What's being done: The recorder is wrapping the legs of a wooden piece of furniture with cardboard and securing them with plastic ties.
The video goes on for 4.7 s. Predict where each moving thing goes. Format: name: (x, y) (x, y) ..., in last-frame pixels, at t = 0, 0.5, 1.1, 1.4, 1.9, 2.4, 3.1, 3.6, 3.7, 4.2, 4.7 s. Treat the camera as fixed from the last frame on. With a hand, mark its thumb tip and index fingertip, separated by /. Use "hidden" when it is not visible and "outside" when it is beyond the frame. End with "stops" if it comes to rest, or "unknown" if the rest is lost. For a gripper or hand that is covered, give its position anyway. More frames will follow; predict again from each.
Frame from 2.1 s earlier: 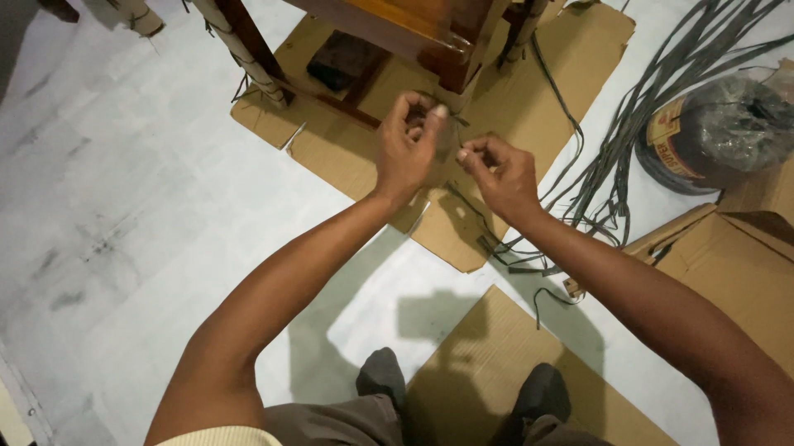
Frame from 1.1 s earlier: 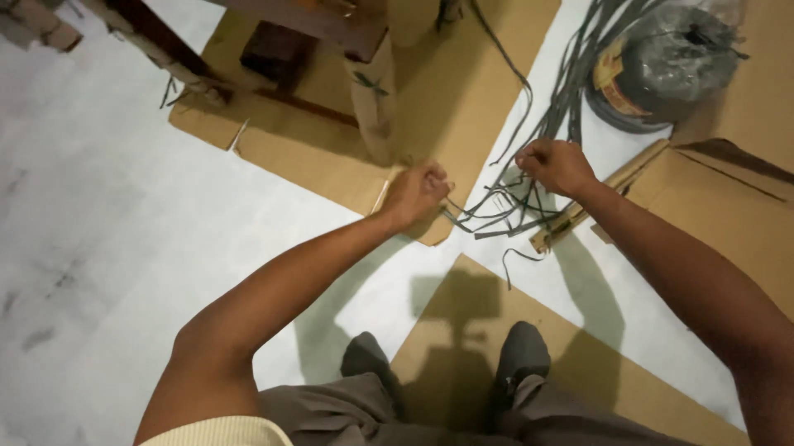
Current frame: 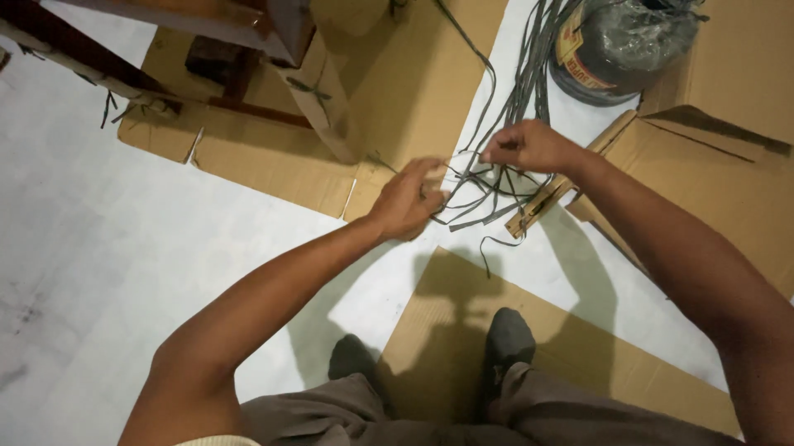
thin black plastic tie: (469, 173) (424, 168) (409, 172) (402, 201) (436, 213) (452, 157) (403, 168) (379, 166) (373, 163) (376, 93) (338, 79)
thin black plastic tie: (485, 242) (485, 242) (485, 242) (485, 242) (485, 242) (464, 237) (454, 271) stops
left hand: (445, 193)/(440, 163) (403, 171)/(401, 182) (348, 202)/(345, 212) (368, 230)/(369, 230) (424, 241)/(422, 240) (444, 211)/(442, 183) (373, 180)/(373, 178) (362, 171)/(363, 170) (351, 168)/(351, 169) (285, 115)/(268, 102) (308, 92)/(315, 80)
right hand: (488, 158)/(487, 161) (453, 160)/(456, 163) (478, 134)/(499, 140) (513, 174)/(516, 162) (522, 217)/(535, 213) (474, 158)/(477, 163) (447, 110)/(447, 120) (395, 159)/(400, 168) (398, 159)/(407, 168) (426, 65)/(432, 75) (359, 76)/(357, 75)

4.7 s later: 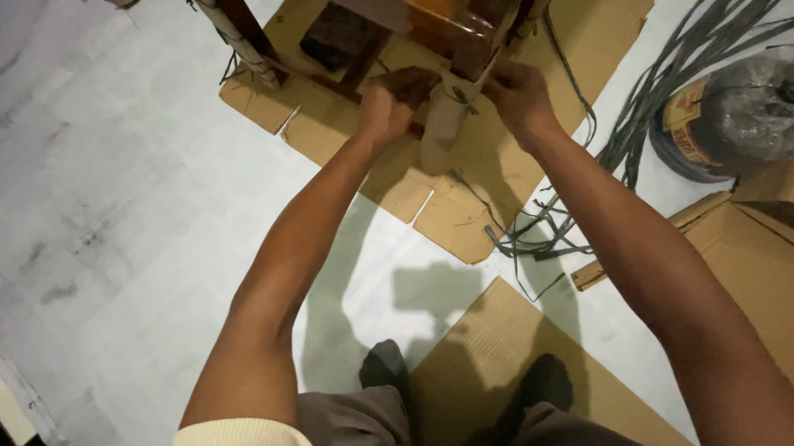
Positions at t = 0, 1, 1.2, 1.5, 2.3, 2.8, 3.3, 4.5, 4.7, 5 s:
thin black plastic tie: (457, 79) (474, 108) (468, 113) (451, 140) (451, 139) (451, 143) (450, 136) (449, 132) stops
left hand: (425, 85)/(433, 75) (423, 135)/(424, 129) (436, 135)/(433, 136) (449, 133)/(447, 135) (452, 142)/(452, 140) (452, 153)/(454, 151) (448, 145)/(447, 147) (433, 117)/(443, 127) stops
right hand: (478, 82)/(474, 80) (488, 136)/(489, 140) (476, 143)/(476, 146) (461, 149)/(461, 154) (462, 134)/(463, 130) (451, 130)/(453, 133) (459, 139)/(452, 130) (457, 140)/(461, 136) (457, 143)/(461, 139) (462, 130)/(466, 126)

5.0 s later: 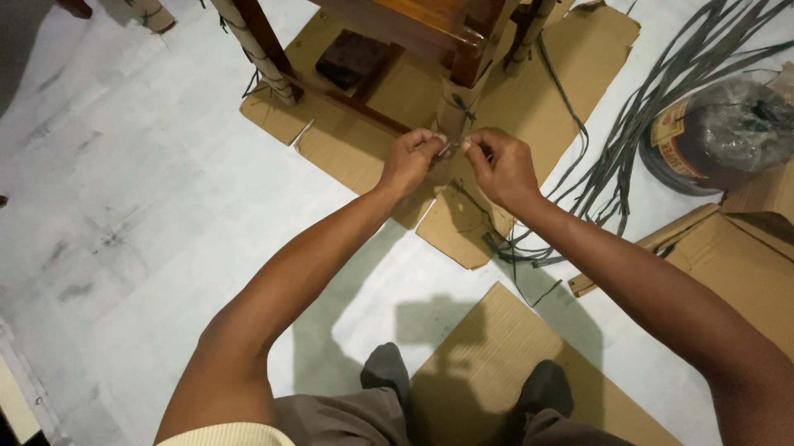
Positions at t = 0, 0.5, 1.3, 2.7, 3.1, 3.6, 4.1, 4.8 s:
thin black plastic tie: (454, 145) (455, 143) (449, 149) (453, 130) (460, 133) (456, 132) (454, 128) (453, 135)
left hand: (442, 138)/(446, 145) (444, 143)/(447, 147) (441, 159)/(442, 152) (430, 144)/(426, 141) (455, 162)/(457, 153) (450, 158)/(448, 154) (437, 145)/(431, 140) (451, 153)/(450, 149)
right hand: (466, 145)/(469, 142) (466, 142)/(466, 139) (459, 159)/(458, 151) (484, 130)/(491, 126) (485, 137)/(483, 133) (488, 142)/(488, 138) (484, 110)/(484, 111) (465, 142)/(459, 133)

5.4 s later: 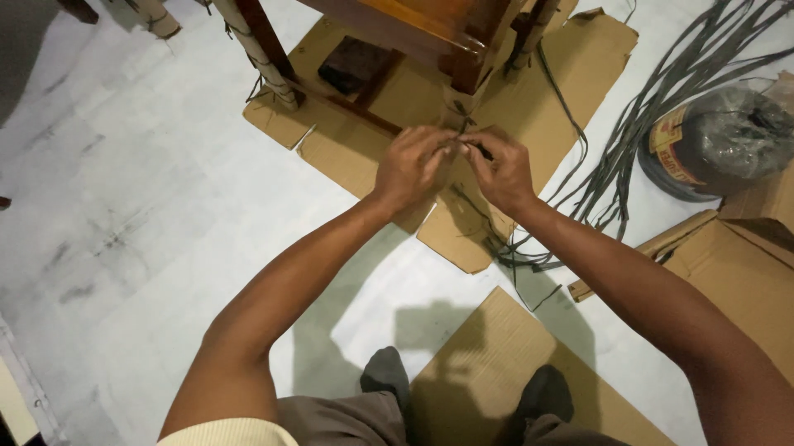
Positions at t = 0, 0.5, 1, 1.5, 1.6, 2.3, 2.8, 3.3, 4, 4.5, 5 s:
left hand: (445, 151)/(451, 133) (450, 147)/(451, 138) (449, 145)/(447, 137) (448, 145)/(446, 136) (448, 145)/(445, 136) (442, 148)/(444, 141) (441, 144)/(440, 135) (441, 141)/(433, 133) (456, 149)/(435, 154) (470, 181)/(453, 191) (489, 247)/(483, 239)
right hand: (465, 146)/(463, 137) (465, 148)/(464, 145) (463, 145)/(464, 137) (462, 143)/(462, 137) (461, 146)/(462, 138) (459, 149)/(458, 145) (471, 152)/(476, 146) (473, 155)/(477, 151) (465, 181)/(468, 178) (527, 200)/(526, 200) (539, 268)/(527, 259)

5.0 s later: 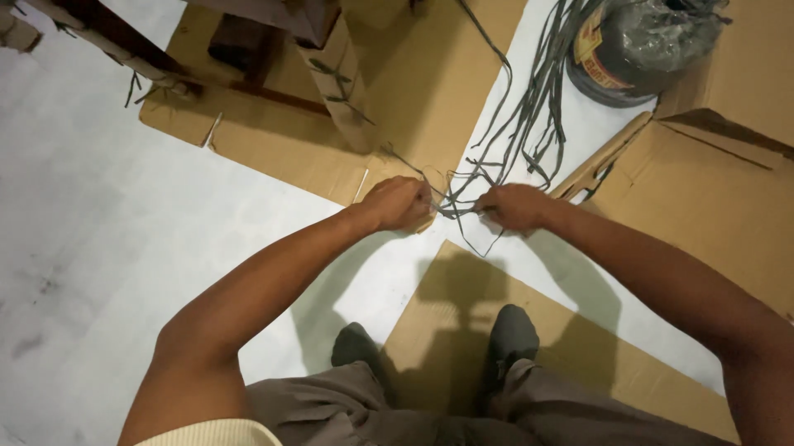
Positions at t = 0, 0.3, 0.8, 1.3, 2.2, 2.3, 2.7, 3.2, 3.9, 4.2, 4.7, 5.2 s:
thin black plastic tie: (481, 255) (465, 234) (444, 206) (402, 186) (380, 99) (389, 113) (378, 104) (379, 148) (382, 163) (390, 119) (365, 162) (364, 162)
left hand: (429, 210)/(423, 203) (429, 214)/(425, 207) (421, 206)/(438, 189) (391, 188)/(392, 188) (345, 96)/(342, 66) (331, 117)/(342, 87) (338, 131)/(339, 128) (355, 147)/(357, 145) (356, 146)/(355, 148) (355, 152)/(356, 155) (367, 146)/(370, 149) (370, 153)/(371, 154)
right hand: (487, 217)/(476, 211) (467, 248)/(454, 230) (449, 219)/(443, 216) (425, 186)/(430, 187) (386, 83)/(382, 82) (391, 86)/(392, 93) (400, 103)/(409, 113) (396, 148)/(400, 154) (405, 156)/(409, 156) (427, 137)/(433, 142) (376, 168)/(380, 168) (384, 154)/(387, 151)

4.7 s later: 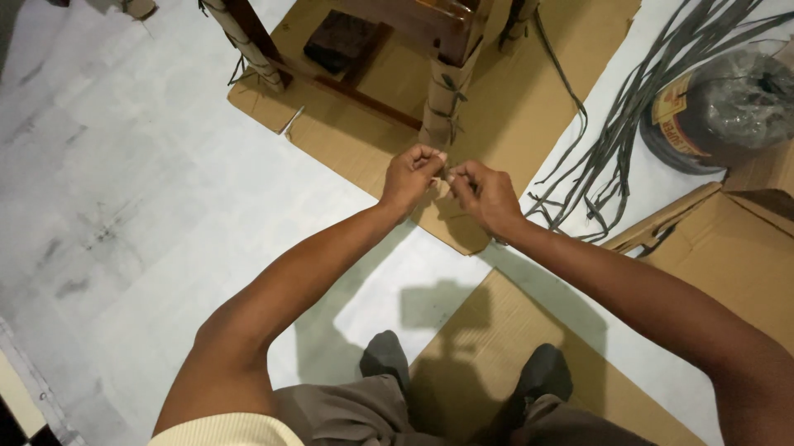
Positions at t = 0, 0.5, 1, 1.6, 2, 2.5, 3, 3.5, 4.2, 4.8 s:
thin black plastic tie: (447, 170) (448, 170) (444, 161) (441, 161) (441, 152) (443, 149) (437, 149) (440, 154) (448, 138) (449, 139)
left hand: (442, 156)/(442, 159) (445, 163)/(443, 164) (445, 169)/(442, 167) (434, 170)/(436, 166) (434, 151)/(433, 149) (428, 155)/(432, 148) (428, 153)/(434, 143) (430, 158)/(428, 150) (427, 160)/(424, 151) (426, 164)/(427, 152)
right hand: (450, 178)/(452, 179) (461, 166)/(463, 164) (444, 152)/(444, 160) (450, 159)/(446, 149) (450, 152)/(449, 145) (452, 148)/(457, 142) (449, 159)/(444, 150) (450, 161)/(449, 148) (467, 129)/(471, 126) (477, 126)/(473, 125)

